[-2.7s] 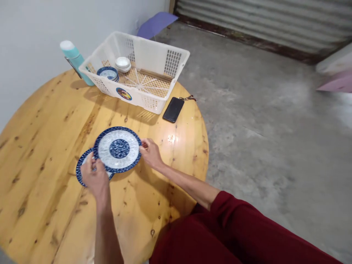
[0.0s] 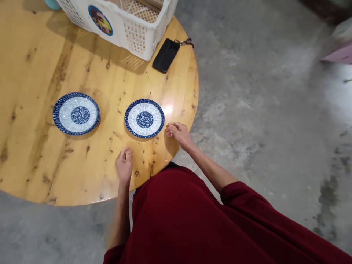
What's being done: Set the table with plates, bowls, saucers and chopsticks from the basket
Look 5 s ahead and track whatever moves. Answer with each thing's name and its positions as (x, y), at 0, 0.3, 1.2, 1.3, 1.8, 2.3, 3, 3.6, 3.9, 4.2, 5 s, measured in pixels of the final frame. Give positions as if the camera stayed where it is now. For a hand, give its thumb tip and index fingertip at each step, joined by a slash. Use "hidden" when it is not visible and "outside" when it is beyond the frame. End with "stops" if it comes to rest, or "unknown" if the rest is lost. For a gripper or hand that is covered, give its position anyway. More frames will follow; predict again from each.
left hand: (129, 152)/(130, 149) (133, 154)/(134, 150) (132, 154)/(133, 151) (132, 154)/(133, 152) (130, 156)/(131, 153) (122, 185)/(121, 180) (115, 208)/(118, 200) outside/(72, 259) outside/(61, 253) (25, 252)/(35, 240) (10, 194)/(23, 188)
right hand: (168, 125)/(167, 127) (159, 125)/(160, 127) (159, 127)/(158, 129) (159, 127)/(158, 128) (164, 126)/(165, 127) (196, 135)/(192, 134) (163, 172)/(162, 168) (111, 193)/(112, 191) (103, 157)/(105, 160) (95, 130)/(99, 138) (97, 123)/(95, 126)

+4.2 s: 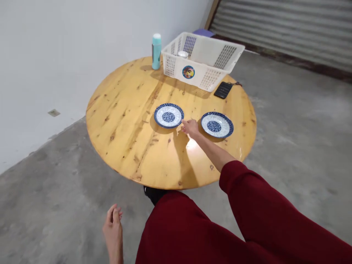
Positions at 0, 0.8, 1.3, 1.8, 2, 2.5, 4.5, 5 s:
blue and white patterned plate: (169, 116) (171, 113) (157, 132) (161, 148) (168, 147) (170, 143) stops
left hand: (116, 209)/(117, 206) (118, 154)/(119, 156) (130, 131)/(134, 135) (150, 141)/(150, 143) (157, 139)/(156, 141) (159, 136)/(158, 138) unknown
right hand: (181, 121)/(183, 127) (186, 116)/(183, 118) (167, 141)/(166, 147) (169, 160)/(165, 163) (174, 159)/(170, 163) (176, 156)/(171, 158) (164, 175)/(164, 175) (163, 173)/(164, 173)

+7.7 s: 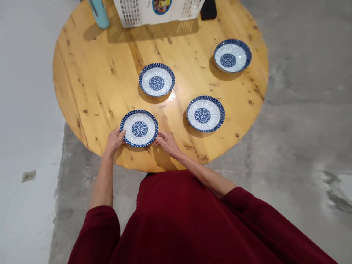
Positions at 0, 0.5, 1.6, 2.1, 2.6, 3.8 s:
left hand: (126, 131)/(126, 134) (126, 128)/(125, 131) (145, 203)/(145, 199) (144, 204)/(143, 198) (96, 211)/(99, 205) (121, 123)/(124, 123)
right hand: (156, 139)/(153, 137) (155, 137)/(153, 133) (195, 191)/(191, 185) (190, 197)/(185, 192) (151, 196)/(147, 192) (142, 139)/(142, 142)

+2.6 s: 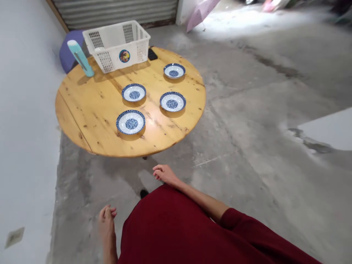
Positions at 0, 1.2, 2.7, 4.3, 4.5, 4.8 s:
blue and white patterned plate: (134, 93) (134, 93) (134, 93) (126, 96) (108, 98) (91, 99)
left hand: (110, 207)/(111, 206) (117, 124)/(120, 126) (122, 120)/(124, 121) unknown
right hand: (157, 173)/(153, 171) (136, 129)/(137, 133) (128, 132)/(129, 133) (131, 102)/(131, 102) (112, 102)/(114, 104) (95, 104)/(98, 105)

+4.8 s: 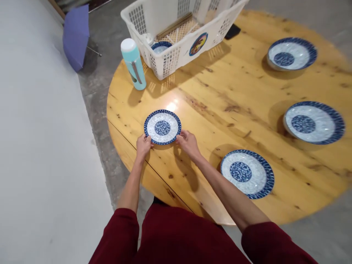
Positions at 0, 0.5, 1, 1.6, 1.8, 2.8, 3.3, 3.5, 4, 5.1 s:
blue and white patterned plate: (312, 123) (312, 123) (312, 123) (312, 123) (312, 123) (312, 123) (312, 123) (312, 123) (312, 123) (332, 109)
blue and white patterned plate: (246, 174) (246, 174) (246, 174) (248, 167) (247, 166) (241, 171) (238, 172) (238, 172) (238, 172) (241, 161)
blue and white patterned plate: (163, 127) (162, 127) (161, 124) (162, 121) (161, 120) (163, 126) (162, 127) (162, 128) (160, 127) (154, 118)
left hand: (151, 136)/(151, 139) (150, 136)/(151, 143) (151, 136)/(152, 140) (154, 133)/(152, 135) (155, 133)/(152, 135) (154, 135)/(153, 138) (153, 137)/(153, 141) (152, 138)/(152, 141) (150, 138)/(151, 141) (227, 169)/(219, 170)
right hand: (176, 136)/(174, 133) (184, 167)/(184, 163) (192, 187)/(190, 184) (244, 180)/(243, 184) (241, 181)/(242, 182) (235, 191)/(229, 192) (232, 195)/(230, 195) (232, 194)/(229, 194) (231, 194)/(229, 194) (328, 131)/(317, 136)

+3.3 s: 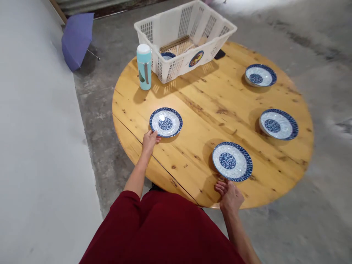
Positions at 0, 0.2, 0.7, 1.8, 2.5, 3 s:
blue and white patterned plate: (278, 125) (278, 125) (278, 125) (294, 113) (289, 116) (288, 118)
blue and white patterned plate: (232, 161) (232, 161) (232, 161) (233, 152) stops
blue and white patterned plate: (166, 122) (165, 123) (163, 123) (159, 114) stops
left hand: (158, 130)/(158, 134) (157, 130)/(157, 134) (155, 131)/(155, 134) (223, 158)/(215, 160) (224, 158)/(219, 159) (220, 164)/(207, 160)
right hand: (227, 181)/(225, 182) (227, 180)/(224, 182) (226, 180)/(224, 181) (292, 130)/(285, 134) (282, 132)/(284, 131) (285, 129)/(280, 134)

